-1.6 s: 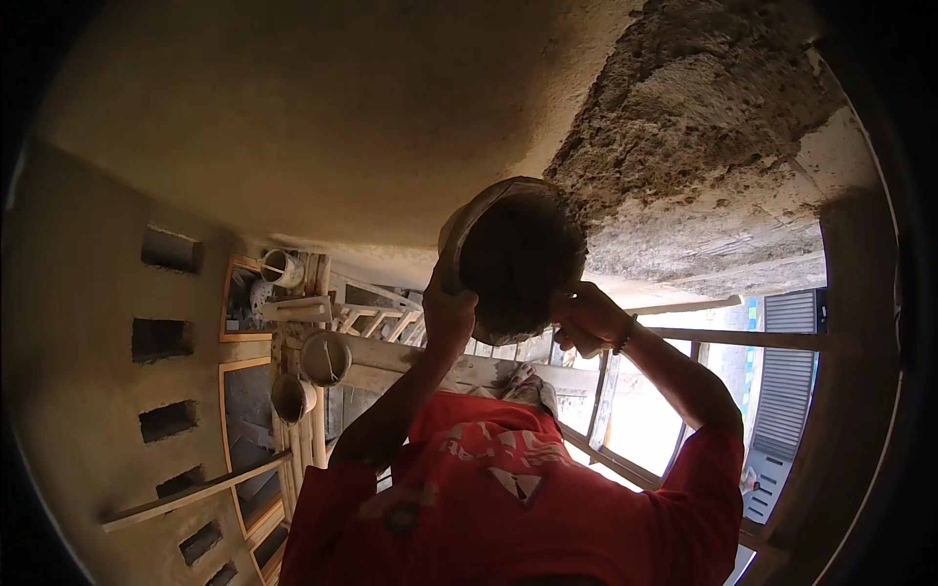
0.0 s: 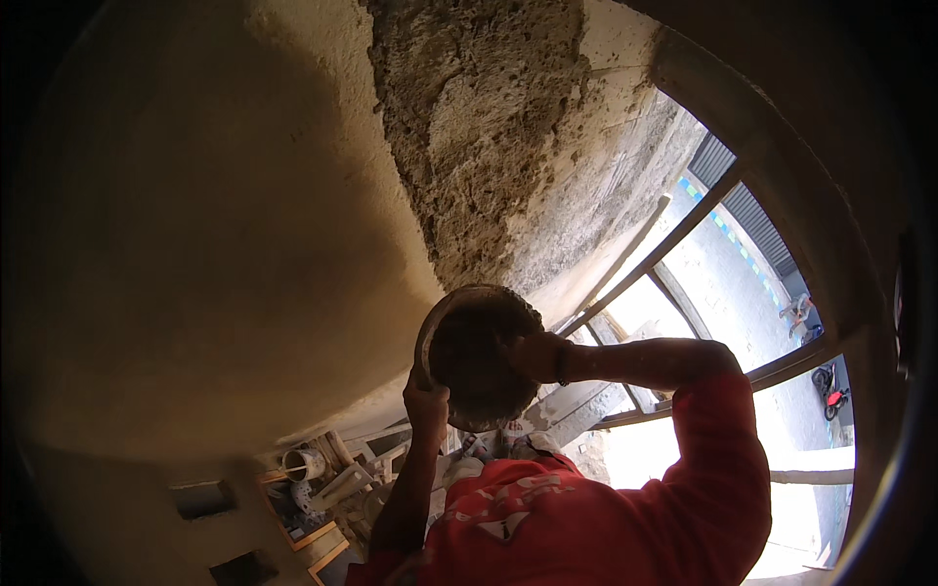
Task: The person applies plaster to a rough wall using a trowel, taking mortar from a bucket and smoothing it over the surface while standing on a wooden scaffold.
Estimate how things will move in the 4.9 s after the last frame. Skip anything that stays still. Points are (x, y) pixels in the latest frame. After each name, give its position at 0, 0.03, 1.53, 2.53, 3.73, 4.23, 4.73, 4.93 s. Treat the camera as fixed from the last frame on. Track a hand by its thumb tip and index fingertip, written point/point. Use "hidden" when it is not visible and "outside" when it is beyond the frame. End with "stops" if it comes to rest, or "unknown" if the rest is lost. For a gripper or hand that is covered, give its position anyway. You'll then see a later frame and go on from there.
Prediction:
round mortar bucket: (479, 356) (479, 354) (511, 343) (485, 332) (497, 338) (506, 338) (525, 352) (516, 343)
wooden-handled trowel: (491, 349) (492, 351) (516, 356) (726, 297) (531, 343) (529, 335) (516, 372) (503, 360)
left hand: (442, 390)/(432, 362) (442, 386)/(432, 359) (466, 364)/(460, 328) (448, 356)/(443, 343) (461, 361)/(455, 333) (463, 358)/(464, 324) (478, 364)/(481, 330) (473, 362)/(469, 327)
right hand: (522, 367)/(508, 351) (525, 371)/(512, 356) (534, 390)/(534, 395) (691, 307)/(697, 295) (556, 373)/(553, 363) (558, 352)/(552, 342) (530, 391)/(530, 400) (518, 387)/(513, 396)

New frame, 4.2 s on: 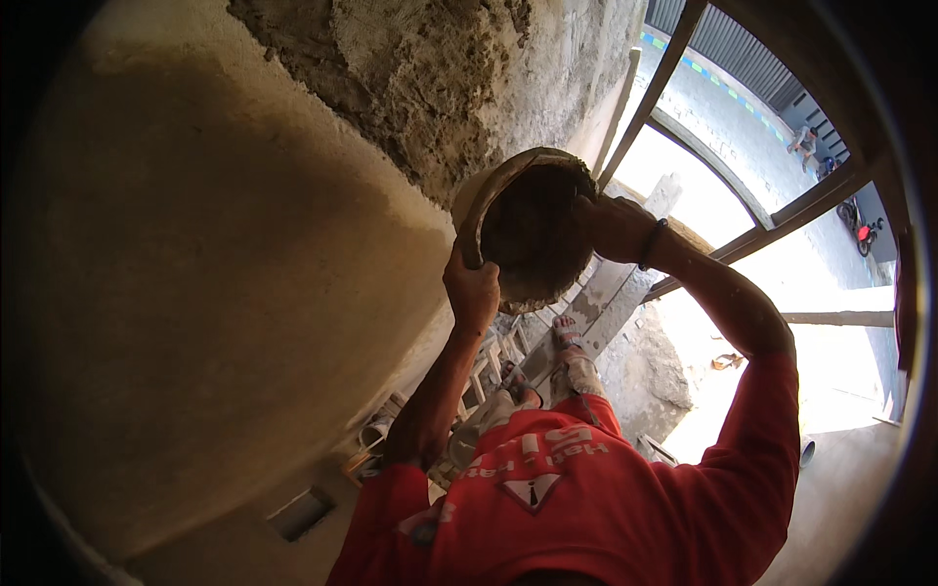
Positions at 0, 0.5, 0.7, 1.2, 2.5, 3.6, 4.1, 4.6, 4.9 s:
round mortar bucket: (526, 230) (552, 239) (539, 233) (537, 204) (482, 263) (524, 210) (522, 233) (523, 231) (524, 217)
wooden-handled trowel: (550, 220) (550, 265) (531, 256) (543, 229) outside (549, 236) (540, 249) (543, 234) (545, 217)
left hand: (487, 268)/(475, 231) (505, 269)/(496, 231) (500, 269)/(483, 232) (500, 242)/(478, 213) (467, 307)/(442, 291) (475, 244)/(465, 209) (473, 265)/(460, 230) (475, 267)/(463, 231) (482, 259)/(469, 217)
right hand: (589, 229)/(578, 220) (572, 282)/(575, 291) (557, 280)/(556, 292) (572, 266)/(567, 274) outside (588, 257)/(570, 243) (585, 276)/(560, 258) (577, 264)/(569, 238) (576, 240)/(581, 238)

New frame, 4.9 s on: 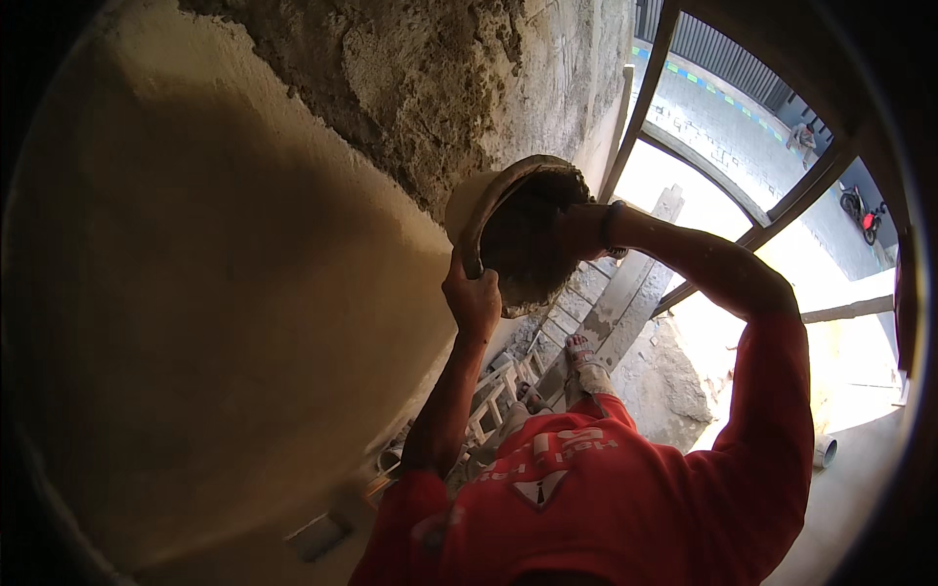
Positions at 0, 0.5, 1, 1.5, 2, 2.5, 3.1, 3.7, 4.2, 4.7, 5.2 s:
round mortar bucket: (519, 234) (527, 254) (511, 211) (501, 245) (472, 288) (495, 285) (491, 310) (483, 334) (492, 329) (489, 328) (495, 299)
wooden-handled trowel: (539, 234) (530, 285) (518, 226) (620, 35) outside outside outside (492, 1) (588, 18) (647, 1) (521, 244)
left hand: (484, 276)/(469, 239) (491, 288)/(477, 252) (482, 252)/(458, 226) (476, 290)/(458, 268) (458, 334)/(438, 320) (474, 329)/(454, 314) (472, 356)/(454, 344) (467, 376)/(449, 364) (473, 372)/(457, 358) (472, 368)/(455, 354) (485, 345)/(469, 333)
right hand: (570, 252)/(575, 250) (559, 283)/(555, 297) (559, 248)/(541, 252) (634, 69)/(619, 67) outside (516, 22)/(521, 15) (472, 20)/(472, 18) (492, 30)/(486, 29) (590, 48)/(577, 37) outside (567, 256)/(554, 258)

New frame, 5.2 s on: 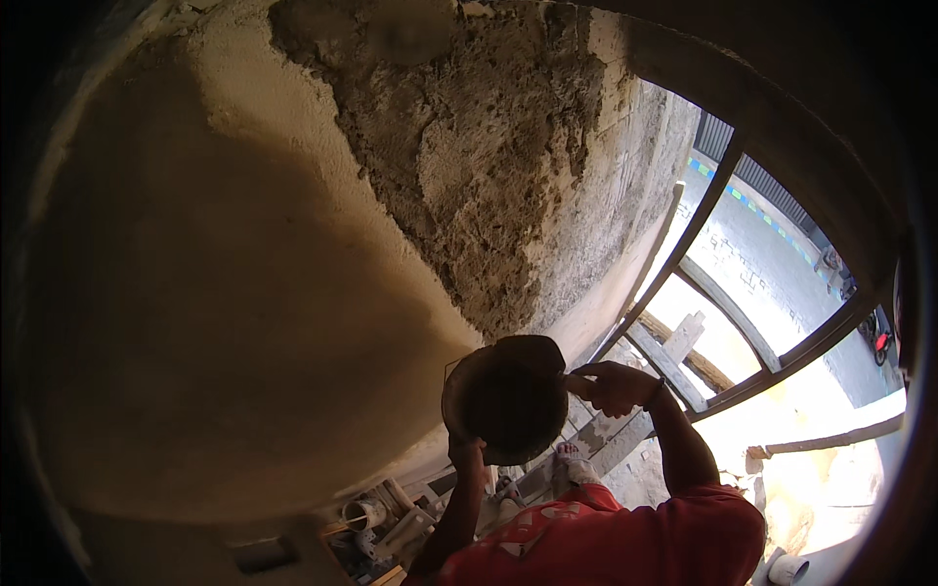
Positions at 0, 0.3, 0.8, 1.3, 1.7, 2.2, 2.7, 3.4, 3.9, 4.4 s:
round mortar bucket: (504, 401) (519, 383) (502, 399) (498, 408) (500, 408) (498, 409) (506, 402) stops
wooden-handled trowel: (542, 365) (548, 396) (534, 410) (531, 419) (534, 420) (532, 417) (539, 411) stops
left hand: (482, 441)/(470, 425) (496, 427)/(485, 410) (486, 444)/(476, 437) (482, 452)/(475, 445) (490, 458)/(477, 449) (487, 455)/(474, 447) (492, 445)/(479, 439) (494, 445)/(482, 436) (493, 442)/(479, 434) (494, 452)/(479, 442)
right hand: (581, 387)/(569, 384) (563, 351)/(563, 343) (560, 119)/(558, 115) (561, 131)/(559, 137) (566, 129)/(565, 133) (552, 143)/(553, 144) (553, 139)/(554, 139) (551, 143)/(557, 139) (550, 122)/(558, 120) (555, 125)/(560, 128)

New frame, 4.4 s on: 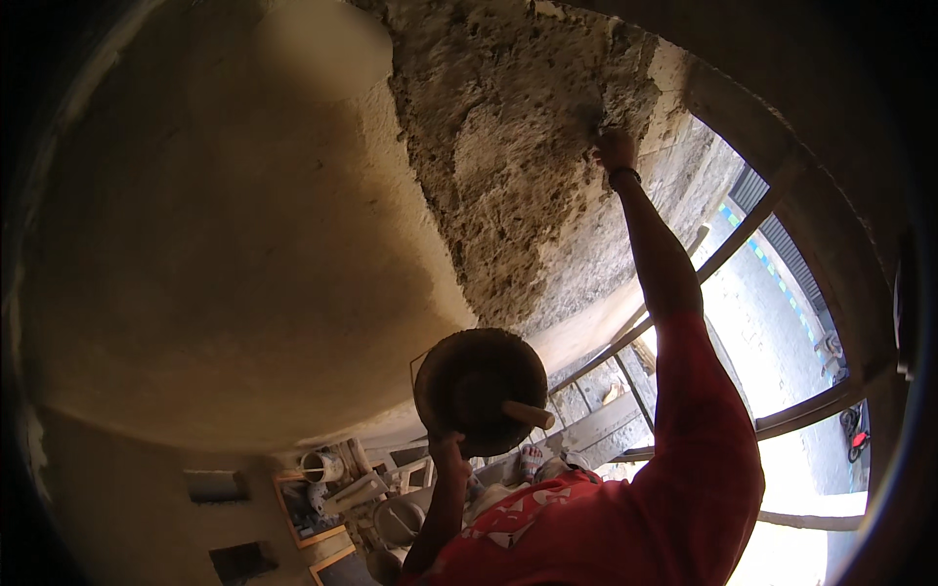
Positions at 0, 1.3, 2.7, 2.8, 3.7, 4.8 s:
right hand: (593, 138)/(597, 143) (603, 161)/(608, 155) (599, 146)/(604, 149) (599, 146)/(606, 149) (592, 138)/(593, 136) (592, 139)/(595, 135)

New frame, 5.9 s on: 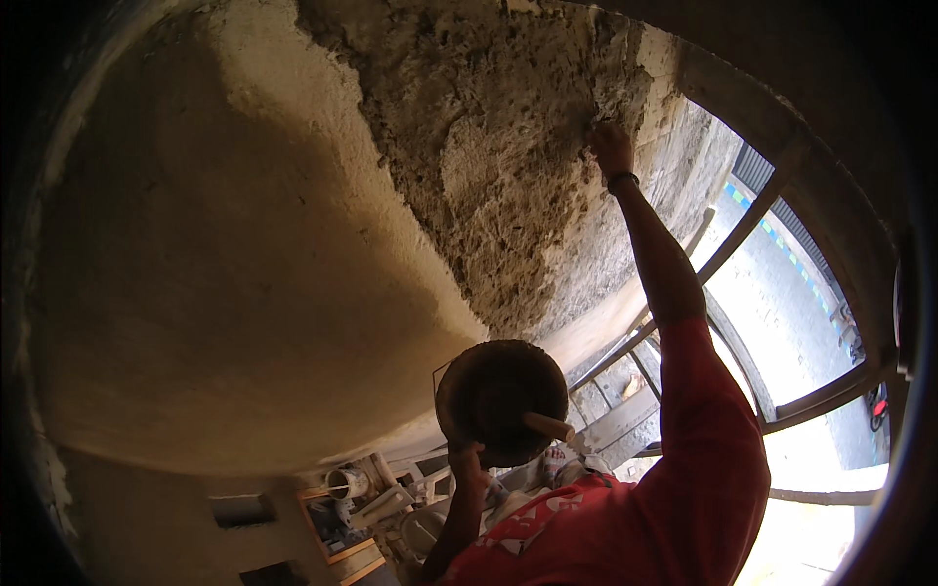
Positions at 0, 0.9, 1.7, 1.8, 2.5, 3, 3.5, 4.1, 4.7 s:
round mortar bucket: (501, 403) (495, 405) (501, 384) (494, 386) (467, 398) (467, 397) (459, 394) (469, 410) (470, 404)
wooden-handled trowel: (533, 420) (527, 421) (501, 393) (493, 392) (490, 412) (491, 402) (476, 398) (478, 395) (468, 399)
left hand: (479, 445)/(467, 434) (476, 448)/(460, 435) (478, 431)/(460, 409) (471, 432)/(452, 408) (442, 436)/(425, 410) (436, 434)/(420, 409) (426, 430)/(411, 403) (440, 437)/(426, 413) (437, 432)/(424, 405)
right hand: (591, 133)/(595, 131) (586, 133)/(597, 113) (544, 431)/(533, 407) (541, 429)/(528, 404) (538, 421)/(513, 410) (536, 413)/(517, 398) (511, 411)/(495, 396) (507, 422)/(502, 399) (507, 428)/(491, 410)

